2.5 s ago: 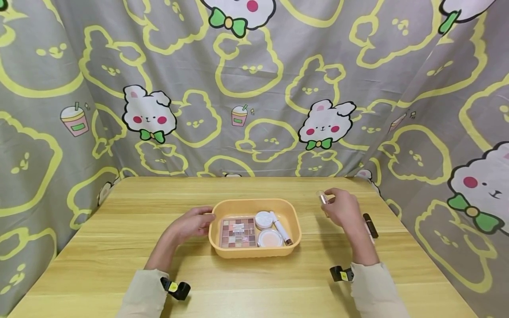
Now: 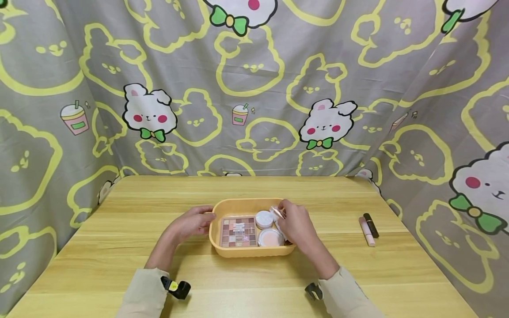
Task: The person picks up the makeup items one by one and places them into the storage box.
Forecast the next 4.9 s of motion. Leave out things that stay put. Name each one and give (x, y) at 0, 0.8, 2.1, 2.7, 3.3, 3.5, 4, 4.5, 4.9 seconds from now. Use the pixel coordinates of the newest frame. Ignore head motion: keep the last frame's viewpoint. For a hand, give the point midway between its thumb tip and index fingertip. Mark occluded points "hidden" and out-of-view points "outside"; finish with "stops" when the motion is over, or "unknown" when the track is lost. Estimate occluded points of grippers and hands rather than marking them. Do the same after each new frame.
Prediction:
right hand: (281, 216) (280, 218) (285, 223) (281, 216) (284, 223) (283, 224) (285, 229) (282, 232) (280, 225)

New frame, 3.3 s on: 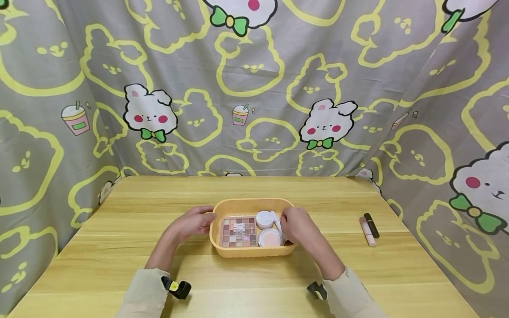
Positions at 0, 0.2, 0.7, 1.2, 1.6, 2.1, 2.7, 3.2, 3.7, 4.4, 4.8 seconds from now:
right hand: (284, 223) (283, 224) (285, 229) (282, 232) (280, 225) (284, 210) (296, 202) (302, 201) (311, 200) (333, 200) (345, 201)

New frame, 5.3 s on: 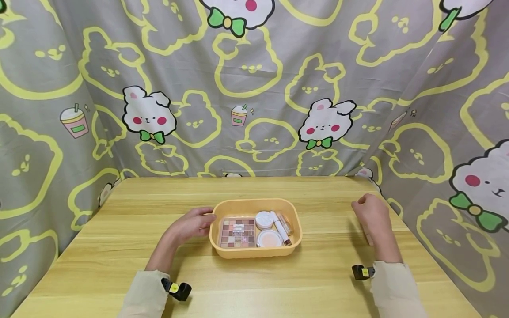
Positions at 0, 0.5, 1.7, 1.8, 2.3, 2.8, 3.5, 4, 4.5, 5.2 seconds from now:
pink makeup tube: (368, 235) (368, 235) (367, 233) (367, 233) (362, 231) (360, 230) (360, 230) (359, 225) (355, 216) (342, 209)
right hand: (359, 205) (366, 219) (369, 227) (368, 227) (362, 227) (359, 230) (358, 228) (357, 222) (355, 216) (343, 208)

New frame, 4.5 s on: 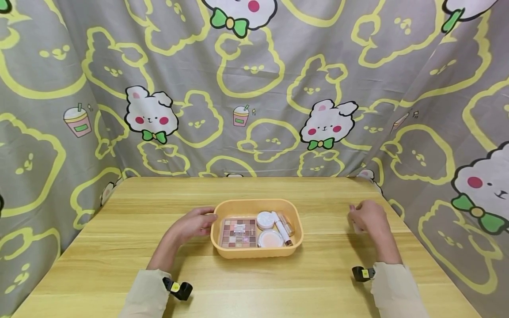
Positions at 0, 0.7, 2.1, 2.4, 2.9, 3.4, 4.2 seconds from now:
pink makeup tube: (356, 217) (343, 210) (314, 207) (306, 206) (298, 205) (288, 208) (275, 216)
right hand: (356, 217) (344, 209) (314, 207) (306, 206) (295, 204) (285, 208) (271, 215)

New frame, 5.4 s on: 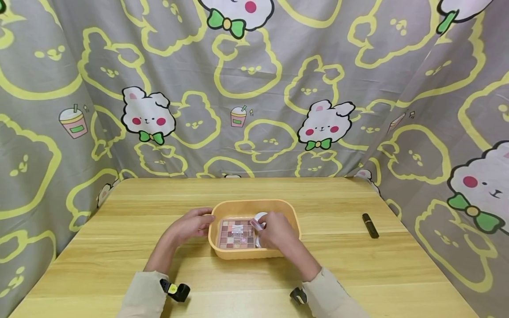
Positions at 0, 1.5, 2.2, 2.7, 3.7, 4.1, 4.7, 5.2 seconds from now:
right hand: (254, 232) (254, 230) (258, 227) (268, 218) (300, 200) (311, 196) (329, 195) (344, 197)

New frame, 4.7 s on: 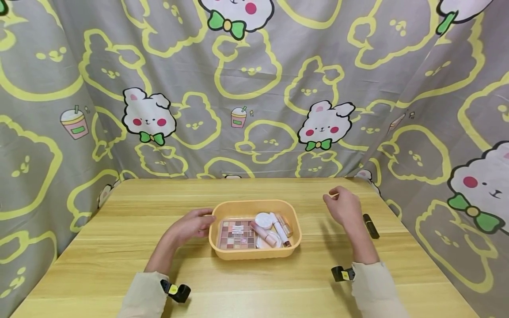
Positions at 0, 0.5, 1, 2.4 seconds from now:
right hand: (329, 195) (344, 198) (356, 201) (372, 218)

